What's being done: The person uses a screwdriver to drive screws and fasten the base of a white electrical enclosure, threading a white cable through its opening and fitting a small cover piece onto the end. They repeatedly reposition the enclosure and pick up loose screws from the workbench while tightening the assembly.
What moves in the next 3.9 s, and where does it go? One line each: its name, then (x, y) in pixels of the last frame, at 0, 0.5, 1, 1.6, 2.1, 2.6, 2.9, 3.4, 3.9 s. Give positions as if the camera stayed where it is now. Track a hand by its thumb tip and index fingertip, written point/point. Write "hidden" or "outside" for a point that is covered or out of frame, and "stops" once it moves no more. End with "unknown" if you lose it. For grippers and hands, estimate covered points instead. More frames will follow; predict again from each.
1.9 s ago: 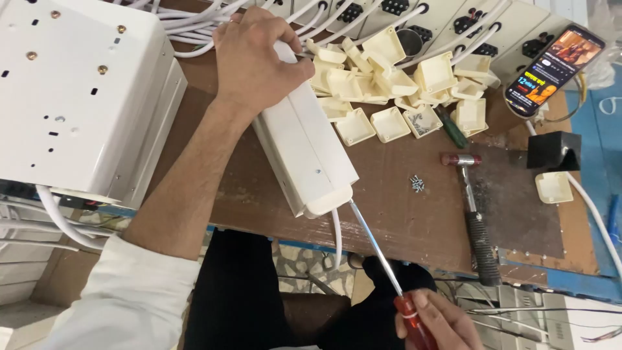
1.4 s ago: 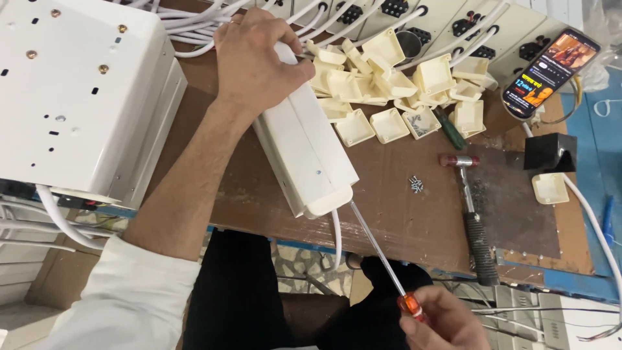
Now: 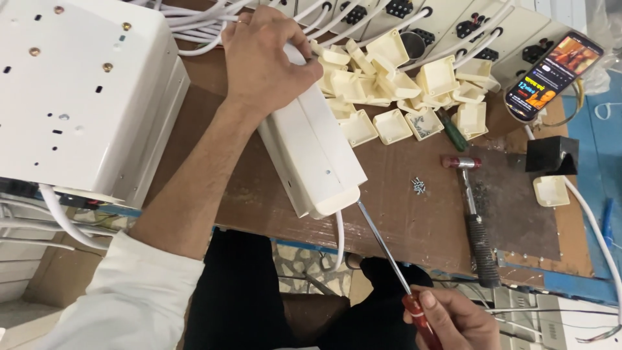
white electrical enclosure with cable: (311, 136) (309, 137) (309, 127) (295, 119) stops
red-handled screwdriver: (408, 292) (408, 288) (413, 290) (355, 308) (357, 303) (347, 306) (359, 303) (356, 303) (355, 298)
left hand: (309, 65)/(300, 60) (308, 66)/(299, 59) (292, 42)/(273, 18) (288, 213)/(290, 225) (314, 224)/(328, 232) (315, 228)/(328, 229) (317, 229)/(332, 230) (317, 223)/(326, 230) (286, 204)/(290, 210)
right hand: (428, 293)/(416, 294) (431, 288)/(411, 293) (411, 320)/(419, 288) (358, 329)/(368, 307) (355, 321)/(372, 299) (362, 319)/(350, 305) (364, 307)/(368, 298) (360, 321)/(375, 308) (362, 318)/(368, 306)

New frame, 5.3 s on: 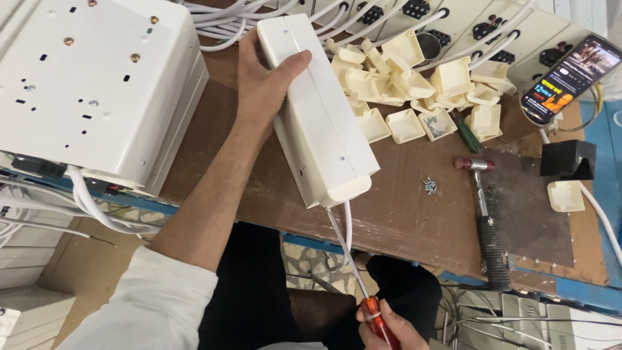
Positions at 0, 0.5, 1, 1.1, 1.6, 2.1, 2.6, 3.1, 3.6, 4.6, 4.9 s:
white electrical enclosure with cable: (317, 112) (313, 113) (318, 111) (316, 111) (313, 112) (311, 115) (313, 111) (313, 110) (320, 111) (304, 179) (311, 168)
red-handled screwdriver: (366, 297) (366, 298) (364, 291) (364, 289) (404, 282) (402, 185) (412, 192) stops
left hand: (306, 58)/(265, 29) (301, 60)/(266, 32) (306, 57)/(266, 27) (305, 53)/(262, 26) (298, 53)/(259, 26) (295, 54)/(257, 28) (295, 53)/(255, 30) (295, 54)/(259, 27) (283, 50)/(267, 33) (282, 166)/(293, 179) (286, 164)/(293, 178)
right hand: (387, 305)/(363, 316) (369, 311)/(375, 296) (376, 302)/(362, 292) (377, 314)/(370, 300) (418, 317)/(422, 300) (406, 214)/(425, 195) (360, 195)/(338, 199) (352, 188)/(336, 195) (344, 221)/(382, 194) (357, 266)/(369, 245) (378, 277)/(375, 253)

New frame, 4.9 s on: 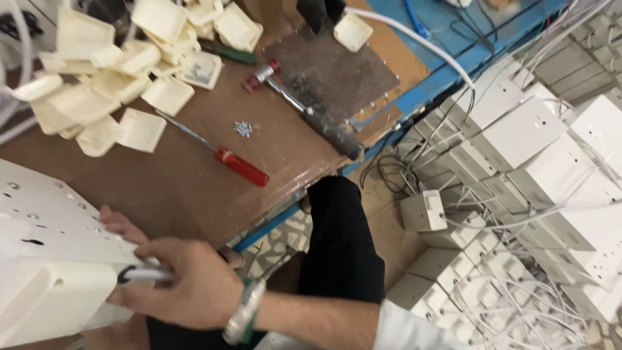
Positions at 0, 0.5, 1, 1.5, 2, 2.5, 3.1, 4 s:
white electrical enclosure with cable: (53, 253) outside (242, 254) (499, 159) (458, 245) (418, 240) (403, 232) (395, 221)
left hand: (101, 240)/(115, 245) outside unknown
right hand: (115, 309)/(141, 270) (237, 306)/(242, 292) (389, 259)/(415, 214) outside (534, 238)/(518, 240) (504, 256)/(491, 257) (500, 231)/(490, 232) (501, 200)/(491, 201)

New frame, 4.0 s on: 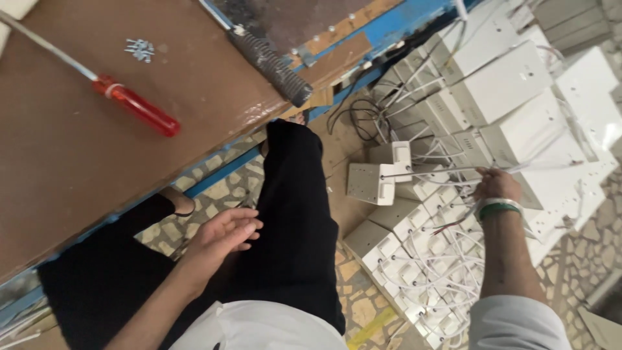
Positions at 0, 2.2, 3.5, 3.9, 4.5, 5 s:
left hand: (250, 224)/(257, 215) outside outside outside outside (92, 287)/(95, 281)

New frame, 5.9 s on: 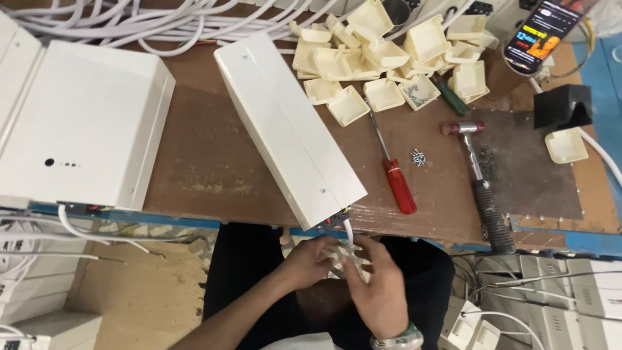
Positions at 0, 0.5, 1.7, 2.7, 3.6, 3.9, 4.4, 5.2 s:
red-handled screwdriver: (390, 160) (390, 160) (390, 160) (400, 178) (475, 252) (462, 262) (467, 266) (451, 305)
white electrical enclosure with cable: (290, 131) (285, 136) (292, 117) (281, 139) stops
cream plastic cover: (322, 91) (322, 91) (417, 152) (381, 251) (391, 226) (391, 226) (391, 226) hidden
small metal screw: hidden hidden hidden hidden hidden (441, 178) (445, 175) (409, 197)
left hand: (335, 263)/(338, 247) (297, 239)/(294, 236) (318, 220)/(302, 222) (381, 265)/(384, 246) (408, 277)/(386, 237) (393, 286)/(379, 256) (395, 283)/(400, 272) (397, 203)/(410, 199)
right hand: (343, 259)/(357, 239) (293, 229)/(345, 185) (423, 169)/(414, 179) (400, 205)/(416, 187) (462, 266)/(454, 267) (456, 271)/(450, 279) (464, 276)/(452, 276) (458, 323)/(440, 308)

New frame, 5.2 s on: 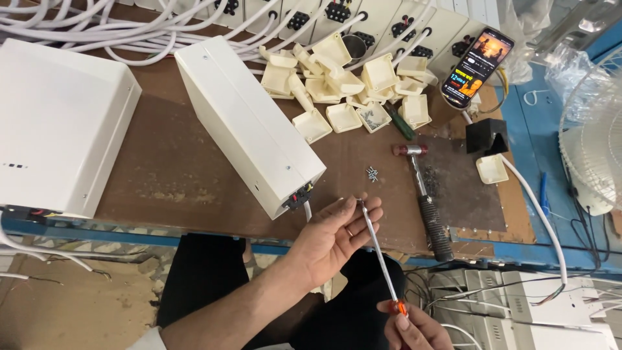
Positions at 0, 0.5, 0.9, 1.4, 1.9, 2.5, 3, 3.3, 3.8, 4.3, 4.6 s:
red-handled screwdriver: (396, 300) (398, 302) (401, 300) (413, 285) (400, 263) (366, 267) (393, 313) (394, 311) (396, 304) (385, 273) (382, 268)
cream plastic cover: hidden hidden hidden (367, 248) (353, 276) (324, 266) (309, 228) (314, 230) (326, 232) (310, 199) (308, 194)
small metal screw: (362, 201) (360, 203) (363, 205) (411, 184) (433, 163) (343, 173) (324, 231) (328, 232) hidden hidden hidden
left hand: (351, 201)/(362, 198) (351, 203)/(366, 203) (352, 217)/(357, 205) (360, 272)/(361, 214) (349, 293)/(344, 258) (314, 255)/(327, 261) (303, 227)/(313, 227) (309, 229)/(318, 229) (323, 238)/(319, 233) (317, 205)/(310, 201) (315, 197)/(311, 197)
right hand: (401, 317)/(387, 306) (400, 317)/(392, 308) (403, 312)/(401, 301) (405, 297)/(400, 293) (366, 281)/(375, 281) (349, 287)/(357, 277) (389, 320)/(402, 302) (393, 325)/(405, 308) (394, 323)/(409, 299) (385, 290)/(399, 271) (383, 284)/(394, 267)

